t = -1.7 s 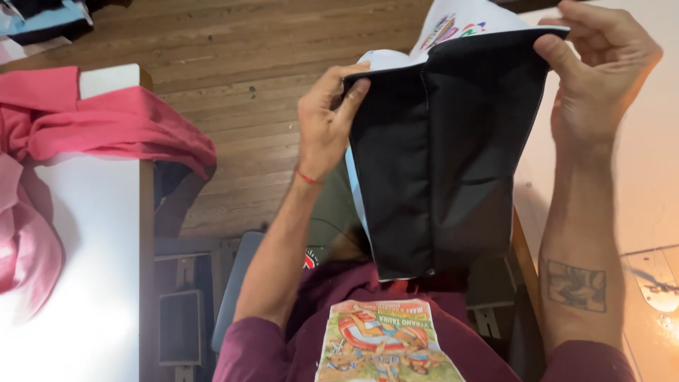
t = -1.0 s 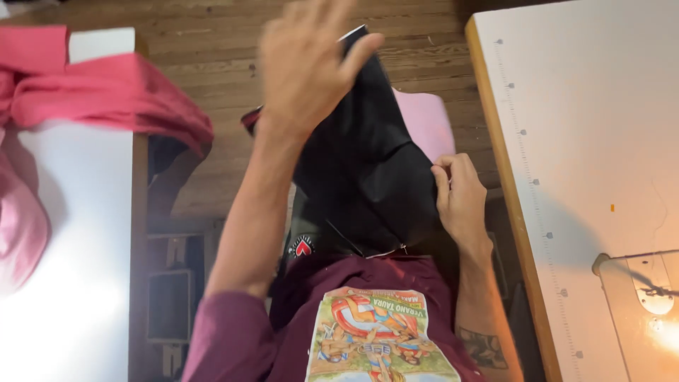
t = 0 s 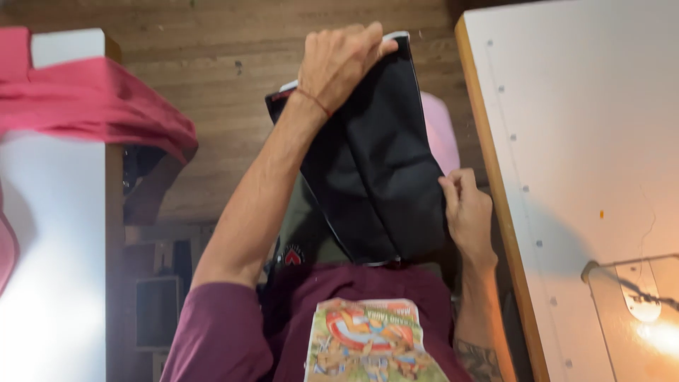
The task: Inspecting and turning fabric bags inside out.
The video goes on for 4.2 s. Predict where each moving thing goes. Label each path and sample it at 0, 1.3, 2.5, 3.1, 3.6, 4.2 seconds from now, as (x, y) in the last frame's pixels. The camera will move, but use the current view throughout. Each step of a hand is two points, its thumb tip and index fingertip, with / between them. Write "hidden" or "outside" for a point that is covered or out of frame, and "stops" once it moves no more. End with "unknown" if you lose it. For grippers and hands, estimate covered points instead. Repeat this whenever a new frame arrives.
pink, white, blue and black fabric bag: (371, 154) (392, 165) (384, 155) (372, 148) stops
left hand: (395, 44)/(366, 45) (267, 168)/(258, 188) (317, 157)/(310, 127) (271, 141)/(268, 124) stops
right hand: (443, 179)/(452, 180) (409, 170)/(412, 163) (387, 213)/(394, 203) (348, 255)/(357, 246) stops

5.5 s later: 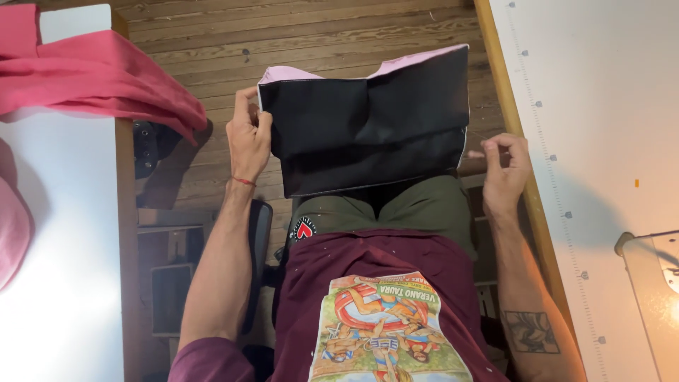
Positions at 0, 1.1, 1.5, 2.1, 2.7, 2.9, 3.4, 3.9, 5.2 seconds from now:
pink, white, blue and black fabric bag: (366, 125) (363, 118) (367, 120) (372, 117) (380, 116) (383, 133) (382, 127) (396, 128) (401, 120)
left hand: (264, 111)/(259, 91) (257, 102)/(254, 90) (270, 107)/(261, 76) (276, 191)/(262, 187) (266, 127)/(263, 115) (257, 93)/(254, 82) (276, 122)/(272, 119) (382, 139)/(370, 117) (400, 109)/(378, 108)
right hand: (486, 142)/(484, 144) (475, 181)/(494, 159) (448, 64)/(455, 43) (501, 196)/(508, 195) (508, 125)/(511, 123) (513, 95)/(522, 93) (367, 171)/(395, 168) (363, 190)/(388, 177) (388, 168)/(393, 165)

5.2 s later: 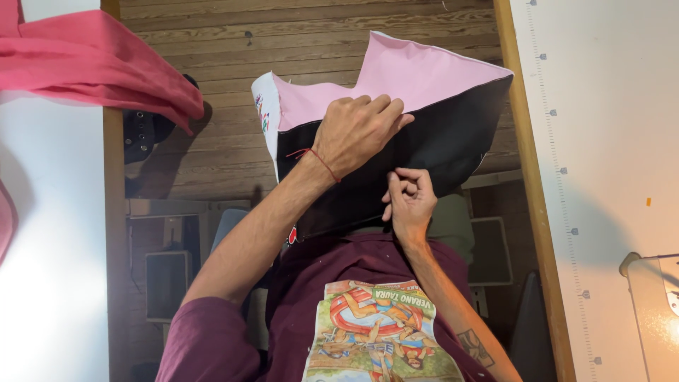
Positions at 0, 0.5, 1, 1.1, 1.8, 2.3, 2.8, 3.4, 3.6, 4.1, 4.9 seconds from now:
pink, white, blue and black fabric bag: (408, 129) (402, 125) (393, 121) (394, 124) (398, 116) (384, 125) (367, 117) (370, 124) (373, 120) (374, 118) (399, 133)
left hand: (410, 120)/(386, 117) (393, 123)/(383, 112) (379, 131)/(386, 115) (379, 127)/(386, 112) (337, 94)/(325, 69) (368, 197)/(343, 171) (360, 200)/(341, 179) (335, 185)/(320, 167) (325, 176)/(311, 159) (328, 182)/(314, 164) (267, 69)/(278, 77)
right hand: (392, 176)/(397, 173) (390, 178)/(401, 172) (406, 155)/(395, 131) (410, 152)/(394, 128) (405, 115)/(412, 123) (481, 103)/(478, 108) (478, 99)/(473, 111) (465, 104)/(461, 111) (460, 106)/(457, 110) (461, 111)/(459, 114) (535, 145)/(523, 123)

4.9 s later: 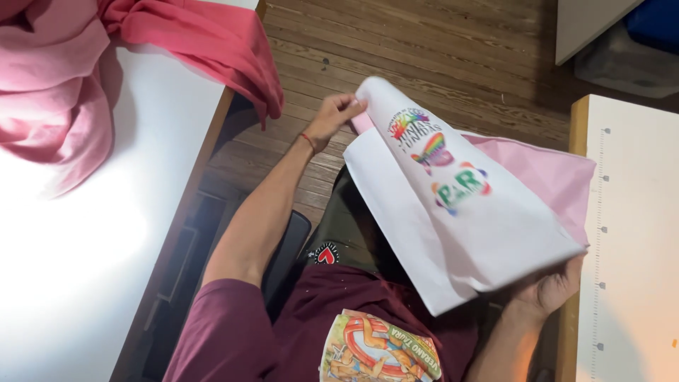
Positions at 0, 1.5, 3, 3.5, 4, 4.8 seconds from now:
pink, white, blue and black fabric bag: (462, 196) (523, 237) (535, 225) (537, 268) (530, 233) (503, 154)
left hand: (366, 103)/(369, 112) (567, 294)/(630, 195) (469, 351)/(503, 303) outside outside outside
right hand: (584, 251)/(577, 227) (653, 250)/outside (641, 358)/outside unknown

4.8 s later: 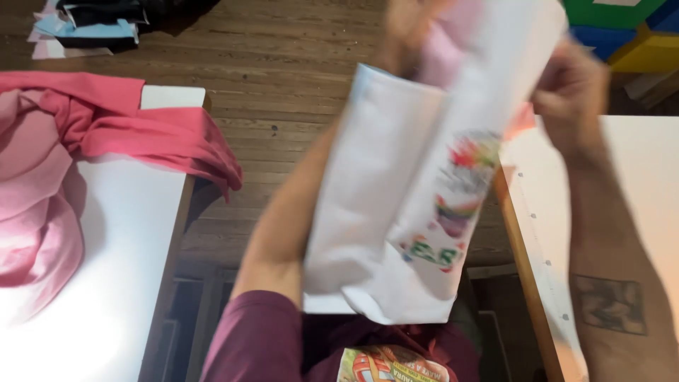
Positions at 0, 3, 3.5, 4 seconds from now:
pink, white, blue and black fabric bag: (424, 180) (458, 194) (423, 194) (388, 206)
left hand: (492, 11)/(460, 25) (454, 209)/(438, 179) (450, 284)/(456, 253) (342, 134)/(342, 136)

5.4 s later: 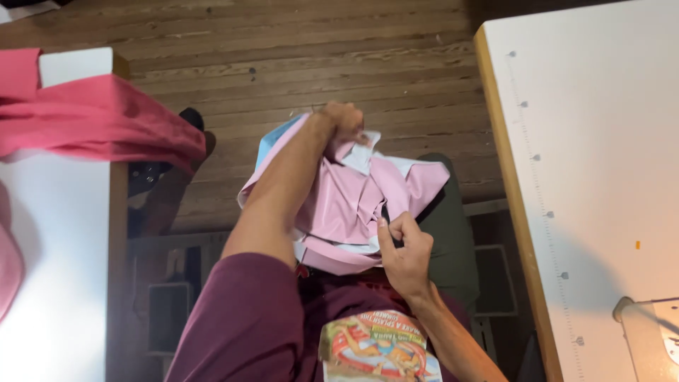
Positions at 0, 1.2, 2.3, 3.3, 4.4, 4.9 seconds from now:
pink, white, blue and black fabric bag: (345, 196) (340, 136) (434, 162) (407, 171) (401, 126) (364, 112)
left hand: (369, 140)/(356, 134) (307, 42)/(299, 51) (451, 159)/(447, 156) (382, 226)/(372, 198) (357, 52)/(350, 54) outside
right hand: (379, 222)/(395, 237) (360, 187)/(363, 144) (452, 213)/(462, 201) (426, 212)/(443, 164) (413, 144)/(422, 117) (415, 150)/(416, 139)

